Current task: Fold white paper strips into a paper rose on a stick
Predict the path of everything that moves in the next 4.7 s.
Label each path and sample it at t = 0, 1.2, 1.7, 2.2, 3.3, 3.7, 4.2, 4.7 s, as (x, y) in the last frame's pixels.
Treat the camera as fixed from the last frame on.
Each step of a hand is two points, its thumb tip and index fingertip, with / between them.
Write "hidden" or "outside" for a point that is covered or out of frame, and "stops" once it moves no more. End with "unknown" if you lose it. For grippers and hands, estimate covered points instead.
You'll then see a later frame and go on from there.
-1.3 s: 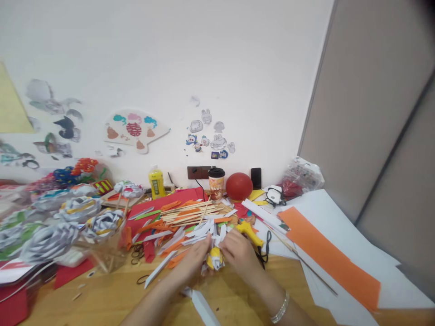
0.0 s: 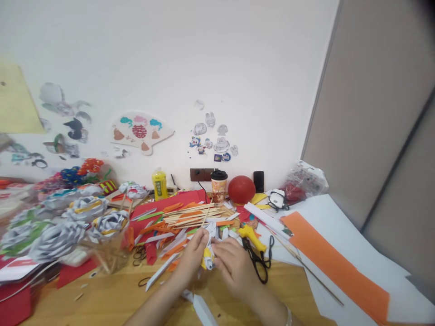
white and yellow paper rose: (208, 259) (207, 258) (214, 261) (215, 262) (220, 241) (216, 243) (215, 245) (215, 259)
left hand: (212, 234)/(210, 240) (212, 237)/(212, 235) (218, 242)/(219, 235) (220, 245)/(226, 251) (212, 242)/(214, 223) (213, 235)/(213, 231) (212, 233)/(212, 236) (215, 243)/(215, 240)
right hand: (217, 256)/(208, 247) (207, 269)/(204, 238) (223, 243)/(221, 248) (224, 247)/(224, 243) (233, 240)/(231, 240) (229, 251)/(218, 255) (222, 248)/(223, 241) (219, 250)/(217, 247)

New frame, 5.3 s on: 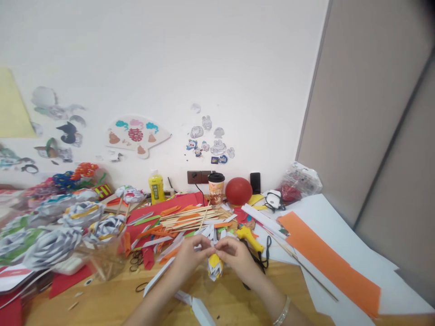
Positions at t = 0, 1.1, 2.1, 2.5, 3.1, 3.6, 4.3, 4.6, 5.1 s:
white and yellow paper rose: (215, 265) (213, 266) (216, 279) (216, 279) (216, 256) (212, 259) (212, 263) (214, 263) (214, 258)
left hand: (216, 249)/(212, 250) (217, 251)/(212, 257) (218, 262)/(213, 266) (212, 266)/(215, 268) (205, 233)/(221, 242) (215, 238)/(222, 241) (218, 242)/(222, 253) (219, 242)/(223, 251) (217, 239)/(223, 242)
right hand: (216, 252)/(215, 247) (217, 252)/(214, 247) (215, 264)/(219, 260) (218, 264)/(217, 264) (224, 244)/(222, 239) (220, 251)/(213, 248) (221, 253)/(214, 252) (219, 248)/(218, 255) (223, 248)/(218, 251)

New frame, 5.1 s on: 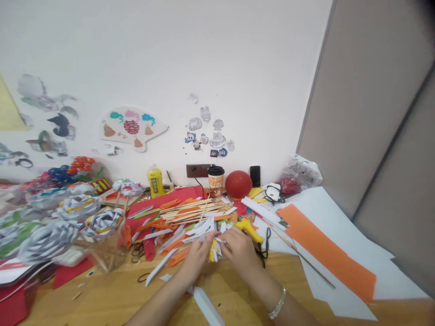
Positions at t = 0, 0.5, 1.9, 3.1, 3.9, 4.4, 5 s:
white and yellow paper rose: (214, 250) (211, 244) (221, 248) (220, 266) (219, 268) (218, 268) (220, 234)
left hand: (217, 232)/(223, 234) (208, 226)/(217, 226) (217, 236)/(218, 241) (222, 251)/(216, 254) (212, 256)/(212, 260) (211, 256)/(213, 261) (207, 227)/(217, 234)
right hand: (223, 240)/(218, 243) (220, 242)/(213, 227) (225, 232)/(223, 227) (217, 253)/(221, 247) (221, 254)/(216, 253) (223, 253)/(218, 255) (228, 230)/(227, 233)

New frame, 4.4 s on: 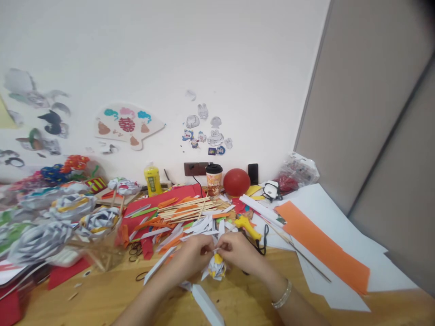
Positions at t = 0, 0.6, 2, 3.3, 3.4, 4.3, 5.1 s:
white and yellow paper rose: (217, 265) (218, 232) (202, 242) (201, 237) (207, 238) (203, 244) (212, 234)
left hand: (209, 253)/(211, 258) (205, 225)/(215, 231) (200, 228)/(208, 226) (198, 224)/(203, 227) (202, 225)/(206, 226) unknown
right hand: (221, 251)/(216, 253) (226, 228)/(226, 230) (210, 255)/(206, 230) (210, 250)/(205, 233) (211, 247)/(209, 228) (203, 264)/(205, 230) (214, 241)/(218, 227)

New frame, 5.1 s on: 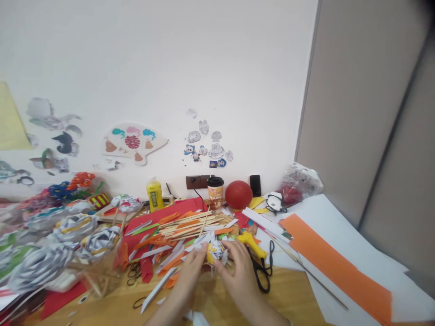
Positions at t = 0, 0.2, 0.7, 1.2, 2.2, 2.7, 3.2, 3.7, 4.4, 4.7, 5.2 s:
white and yellow paper rose: (215, 253) (214, 259) (216, 278) (219, 282) (221, 288) (222, 286) (222, 285) (217, 270) (222, 283) (223, 270) (216, 267)
left hand: (209, 241)/(213, 251) (214, 246)/(212, 255) (220, 253)/(219, 265) (225, 262)/(227, 267) (229, 277)/(228, 274) (218, 284)/(219, 276) (221, 280)/(220, 274) unknown
right hand: (217, 261)/(220, 245) (223, 253)/(222, 250) (220, 259)/(218, 257) (223, 259)/(225, 260) (229, 244)/(230, 246) (238, 236)/(238, 239) (235, 238)/(236, 243) (233, 242)/(231, 237) (220, 263)/(221, 260) (223, 254)/(225, 254) (223, 255)/(223, 256)

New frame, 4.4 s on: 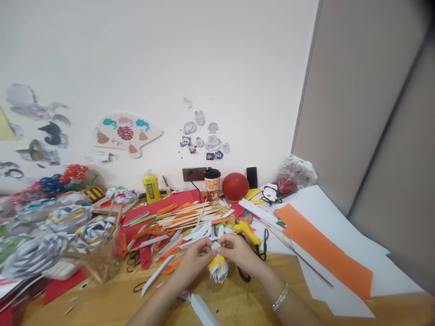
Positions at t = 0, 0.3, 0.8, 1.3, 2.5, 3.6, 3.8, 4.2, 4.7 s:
white and yellow paper rose: (218, 268) (219, 256) (212, 254) (210, 251) (207, 246) (214, 256) (217, 263) (217, 275) (216, 276)
left hand: (220, 250)/(215, 253) (215, 243)/(214, 248) (212, 237)/(218, 242) unknown
right hand: (216, 250)/(217, 247) (218, 242)/(221, 242) (219, 243)/(219, 244) (218, 248)/(208, 242) (212, 263)/(208, 239) (217, 243)/(218, 243) (216, 246)/(218, 247) (216, 259)/(217, 256) (218, 259)/(217, 260)

